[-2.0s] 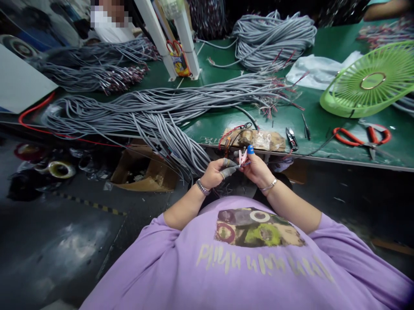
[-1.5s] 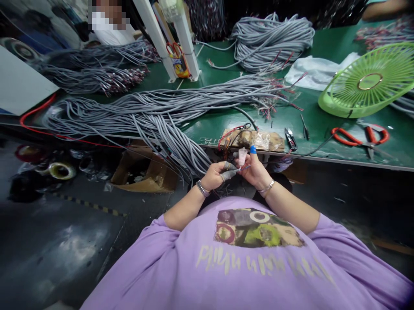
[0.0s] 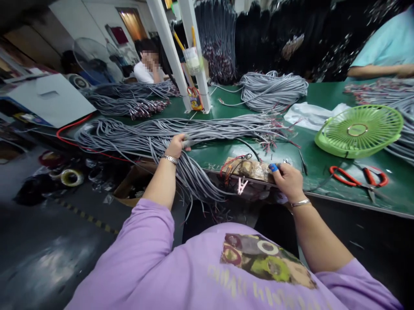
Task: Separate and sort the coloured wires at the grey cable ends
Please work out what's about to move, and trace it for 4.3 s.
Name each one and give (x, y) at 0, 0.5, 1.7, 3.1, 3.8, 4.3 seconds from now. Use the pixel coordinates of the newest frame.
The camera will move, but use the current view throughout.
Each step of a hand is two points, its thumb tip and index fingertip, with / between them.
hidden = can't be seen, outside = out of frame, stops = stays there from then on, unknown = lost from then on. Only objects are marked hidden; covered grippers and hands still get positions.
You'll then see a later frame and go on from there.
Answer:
grey cable with coloured wire ends: (189, 140) (200, 126) (222, 210) (238, 213) (232, 209) (230, 209)
left hand: (194, 138)/(190, 144) (202, 129)/(200, 136) (227, 225)/(220, 229) (235, 219)/(238, 217) (233, 210)/(231, 217) (234, 214)/(229, 216)
right hand: (272, 167)/(281, 177) (272, 167)/(282, 177) (268, 176)/(267, 179) (245, 210)/(246, 208) (228, 216)/(230, 211) (232, 207)/(236, 204)

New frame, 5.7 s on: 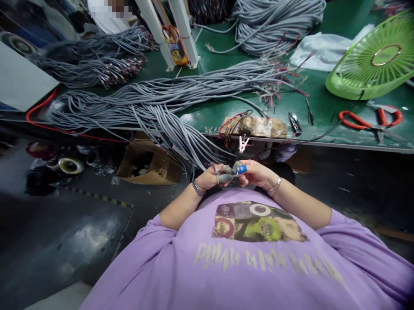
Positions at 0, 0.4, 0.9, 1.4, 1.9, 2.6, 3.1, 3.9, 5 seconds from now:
grey cable with coloured wire ends: (233, 175) (236, 175) (234, 171) (230, 175) (236, 179) (232, 172) (235, 176) (236, 155) (236, 167)
left hand: (233, 178)/(230, 180) (234, 180)/(234, 177) (231, 174)/(231, 173) (228, 177)/(227, 179) (232, 183)/(233, 180) (228, 175)/(229, 172) (230, 178)/(231, 176) (239, 159)/(237, 156) (235, 170)/(234, 168)
right hand: (238, 170)/(239, 171) (243, 169)/(248, 171) (243, 171)/(249, 177) (238, 175)/(234, 175) (250, 155)/(254, 168) (247, 171)/(246, 168) (251, 149)/(256, 162) (249, 131)/(240, 143) (250, 139)/(242, 151)

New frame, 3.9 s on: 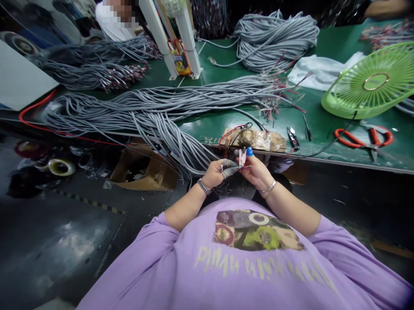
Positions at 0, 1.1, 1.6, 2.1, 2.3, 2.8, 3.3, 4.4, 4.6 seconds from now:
grey cable with coloured wire ends: (235, 167) (235, 179) (228, 187) (229, 189) (226, 188) (234, 189) (232, 170) (236, 169) (236, 173)
left hand: (238, 172)/(237, 168) (234, 182)/(233, 180) (234, 193)/(232, 192) (234, 195)/(231, 192) (234, 197)/(231, 196) (232, 192)/(233, 194) (232, 174)/(235, 169) (239, 174)/(240, 170) (237, 178)/(238, 176)
right hand: (249, 145)/(240, 155) (249, 152)/(242, 163) (233, 187)/(228, 176) (236, 188)/(229, 174) (230, 188)/(224, 185) (240, 181)/(240, 185) (246, 154)/(241, 164) (249, 144)/(240, 156) (252, 147)/(244, 161)

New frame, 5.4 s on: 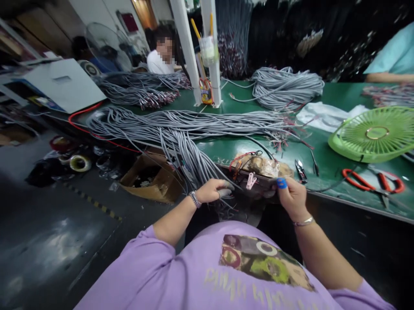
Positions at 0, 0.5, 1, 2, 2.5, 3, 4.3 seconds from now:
grey cable with coloured wire ends: hidden hidden (231, 130) (211, 78) (253, 192) (231, 197) (239, 210)
left hand: (231, 191)/(233, 189) (220, 137)/(215, 131) (230, 141)/(226, 134) (225, 85)/(222, 93) (252, 200)/(245, 199) (226, 200)/(217, 208) (231, 213)/(236, 210)
right hand: (278, 179)/(275, 189) (283, 164)/(289, 176) (283, 164)/(292, 176) (283, 165)/(290, 176) (282, 165)/(291, 176) (285, 176)/(280, 183) (258, 204)/(257, 211)

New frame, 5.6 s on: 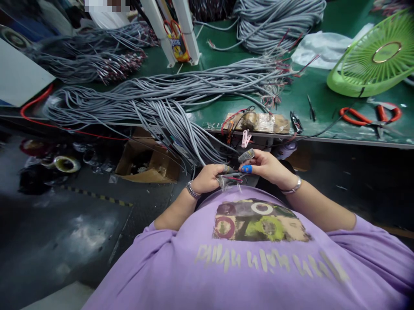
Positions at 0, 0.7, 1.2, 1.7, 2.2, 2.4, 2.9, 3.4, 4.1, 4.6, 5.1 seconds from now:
grey cable with coloured wire ends: (232, 175) (228, 169) (230, 168) (229, 166) (227, 164) (226, 165) (226, 158) (219, 153) (225, 163) (223, 159) (230, 166)
left hand: (233, 180)/(236, 176) (229, 174)/(231, 169) (228, 172)/(230, 167) (227, 169)/(227, 164) (229, 168)/(227, 165) (229, 170)/(228, 168) (225, 164)/(223, 163) (220, 159)/(219, 159) (227, 167)/(224, 164) (222, 165)/(223, 161) (234, 172)/(236, 167)
right hand: (242, 170)/(243, 162) (239, 172)/(237, 166) (235, 172)/(237, 171) (235, 180)/(241, 181) (232, 165)/(231, 164) (229, 167)/(234, 171) (242, 169)/(239, 164) (234, 189)/(242, 190) (232, 165)/(236, 158) (248, 163)/(251, 167) (239, 164)/(248, 170)

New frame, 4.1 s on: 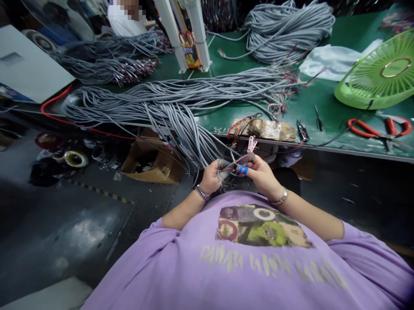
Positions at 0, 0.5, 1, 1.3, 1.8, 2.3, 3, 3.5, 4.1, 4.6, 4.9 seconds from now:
grey cable with coloured wire ends: (230, 167) (228, 163) (235, 170) (235, 175) (238, 156) (241, 156) (240, 165) (240, 167) (238, 175) (242, 168) (232, 165)
left hand: (231, 170)/(229, 168) (227, 168)/(228, 165) (239, 176)/(240, 172) (235, 177)/(236, 175) (238, 161)/(236, 160) (243, 159)/(242, 160) (242, 167)/(242, 167) (241, 170)/(242, 171) (237, 179)/(238, 179) (239, 172)/(236, 172) (232, 165)/(232, 162)
right hand: (237, 169)/(241, 162) (253, 168)/(255, 172) (244, 169)/(252, 175) (249, 155)/(258, 163) (252, 141)/(250, 153) (256, 133)/(251, 147) (263, 136)/(249, 148) (267, 150)/(259, 161) (255, 175)/(254, 177) (274, 153)/(268, 160) (261, 165)/(264, 176)

